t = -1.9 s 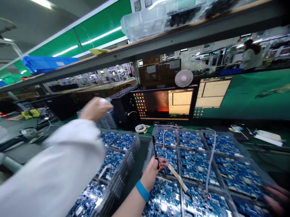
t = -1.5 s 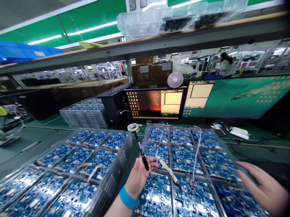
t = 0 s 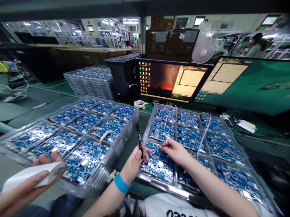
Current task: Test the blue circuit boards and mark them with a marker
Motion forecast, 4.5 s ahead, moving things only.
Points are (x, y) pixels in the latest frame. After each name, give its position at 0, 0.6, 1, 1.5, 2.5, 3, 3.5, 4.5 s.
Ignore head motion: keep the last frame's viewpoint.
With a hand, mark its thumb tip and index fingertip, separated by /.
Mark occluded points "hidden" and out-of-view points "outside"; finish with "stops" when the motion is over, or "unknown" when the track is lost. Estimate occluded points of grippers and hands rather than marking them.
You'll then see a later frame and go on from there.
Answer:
black marker pen: (140, 142) (124, 104) (131, 89) (148, 117) stops
thin white test cable with tape tag: (166, 123) (164, 123) (166, 122) (165, 122) (164, 124) (163, 125) (165, 123) (172, 120)
left hand: (140, 149)/(148, 152) (123, 104)/(135, 107) (132, 91)/(137, 100) (150, 124)/(153, 129) stops
right hand: (162, 148)/(162, 147) (162, 149)/(159, 149) (162, 148)/(159, 147) (163, 148)/(160, 146) (162, 148)/(159, 146) (161, 149)/(159, 149) (163, 149)/(160, 145) (251, 164)/(250, 162)

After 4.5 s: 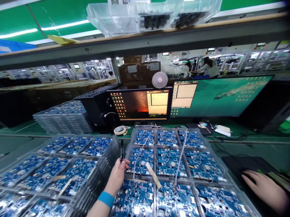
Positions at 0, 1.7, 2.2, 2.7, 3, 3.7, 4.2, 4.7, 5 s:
black marker pen: (121, 152) outside outside outside outside outside outside outside (188, 213)
left hand: (124, 160)/(129, 163) outside outside outside outside outside outside outside outside/(173, 216)
right hand: (244, 178)/(242, 174) outside outside outside (208, 215)/outside outside/(178, 203) outside/(174, 199) (175, 183)/(176, 187) (177, 183)/(178, 186)

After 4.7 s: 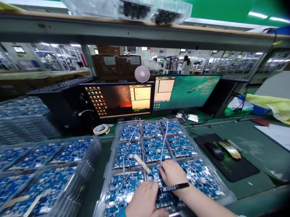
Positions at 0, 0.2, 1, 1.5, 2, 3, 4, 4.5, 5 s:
black marker pen: (174, 188) (174, 185) (173, 181) (173, 181) (172, 181) (169, 181) (179, 197) outside (164, 205)
flat white test cable: (164, 139) (165, 139) (187, 136) (185, 138) stops
left hand: outside/(160, 195) (170, 216)/(162, 193) (169, 206)/(162, 189) (169, 204)/(162, 188) (168, 204)/(162, 187) (167, 202)/(159, 187) outside/(161, 195) outside outside
right hand: (161, 166)/(163, 169) (163, 166)/(164, 169) (194, 160)/(199, 167) (192, 162)/(197, 168) (216, 152)/(216, 153) (220, 145)/(219, 145) (163, 194)/(158, 198) outside (152, 198)/(148, 202)

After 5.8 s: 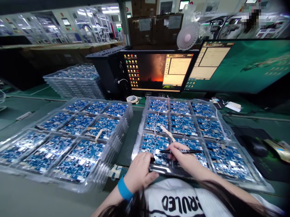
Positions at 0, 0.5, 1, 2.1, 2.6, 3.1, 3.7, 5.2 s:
black marker pen: (181, 151) (181, 155) (182, 158) (166, 152) (170, 125) (171, 125) (171, 125) (200, 137)
thin white test cable with tape tag: (158, 114) (158, 114) (158, 114) (154, 107) (149, 101) (149, 101) (148, 101) (148, 96)
left hand: (159, 175)/(155, 161) (170, 174)/(164, 158) (172, 174)/(171, 163) (164, 167)/(155, 155) (168, 135)/(160, 128) (168, 135)/(160, 129) (168, 134)/(160, 129) (196, 148)/(186, 134)
right hand: (170, 147)/(167, 153) (169, 151)/(165, 155) (167, 159)/(158, 147) (159, 120)/(162, 124) (156, 111)/(158, 114) (155, 111)/(157, 115) (155, 112)/(157, 115) (245, 138)/(245, 137)

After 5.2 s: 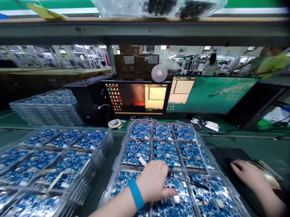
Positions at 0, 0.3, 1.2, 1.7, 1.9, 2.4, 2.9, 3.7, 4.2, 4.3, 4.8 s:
black marker pen: (181, 177) (186, 179) (182, 173) outside outside outside outside outside outside outside outside
left hand: (177, 196)/(167, 173) (183, 196)/(172, 177) (178, 191)/(172, 173) outside/(188, 200) outside/(190, 214) outside outside outside/(203, 215) outside outside outside/(201, 195)
right hand: (232, 166)/(233, 164) (224, 165)/(224, 163) (210, 172)/(202, 164) (194, 205)/(186, 200) outside/(195, 213) (257, 215)/(242, 213) (248, 211)/(239, 211) (229, 210)/(219, 216) (211, 215)/(195, 200) outside/(196, 199) (208, 175)/(210, 180)

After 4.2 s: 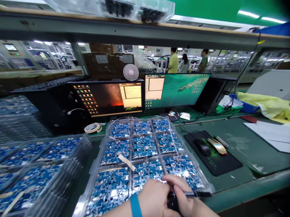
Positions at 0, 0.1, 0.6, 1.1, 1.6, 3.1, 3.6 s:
black marker pen: (191, 194) (191, 193) (188, 185) (187, 182) (182, 178) (171, 175) (171, 175)
flat white test cable: (172, 136) (172, 136) (172, 136) (174, 127) (167, 121) (165, 124) (165, 124)
left hand: outside/(173, 198) outside/(173, 202) (180, 206)/(171, 175) (178, 202)/(171, 173) (177, 193)/(171, 171) (168, 174)/(169, 171) (169, 173)/(169, 171)
right hand: (174, 186)/(164, 179) (174, 189)/(165, 178) (177, 157)/(179, 161) (176, 142)/(179, 147) (166, 132)/(170, 136) (207, 141)/(206, 140) (209, 144)/(205, 141)

